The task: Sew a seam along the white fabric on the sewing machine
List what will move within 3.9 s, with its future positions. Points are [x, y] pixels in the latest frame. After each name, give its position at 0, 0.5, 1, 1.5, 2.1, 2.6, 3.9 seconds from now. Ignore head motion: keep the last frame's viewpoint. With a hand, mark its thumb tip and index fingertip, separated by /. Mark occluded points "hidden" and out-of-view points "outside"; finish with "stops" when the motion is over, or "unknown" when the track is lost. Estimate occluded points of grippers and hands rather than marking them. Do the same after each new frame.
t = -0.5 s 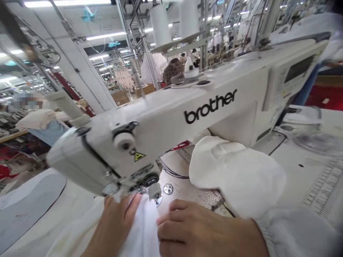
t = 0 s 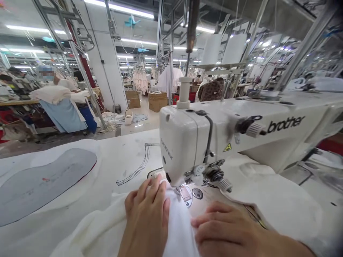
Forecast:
white fabric: [118, 228] [120, 224] [140, 214] [139, 208] [131, 216] [130, 218] [134, 216]
left hand: [162, 197]/[166, 183] [162, 197]/[167, 185] [161, 195]/[162, 199] [177, 218]/[183, 203] [175, 220]/[182, 200] [177, 220]/[183, 201] [182, 218]/[184, 203]
right hand: outside outside outside/[205, 255] [210, 239]/[204, 227] [197, 194]/[199, 206] [198, 191]/[198, 199] [193, 200]/[193, 201]

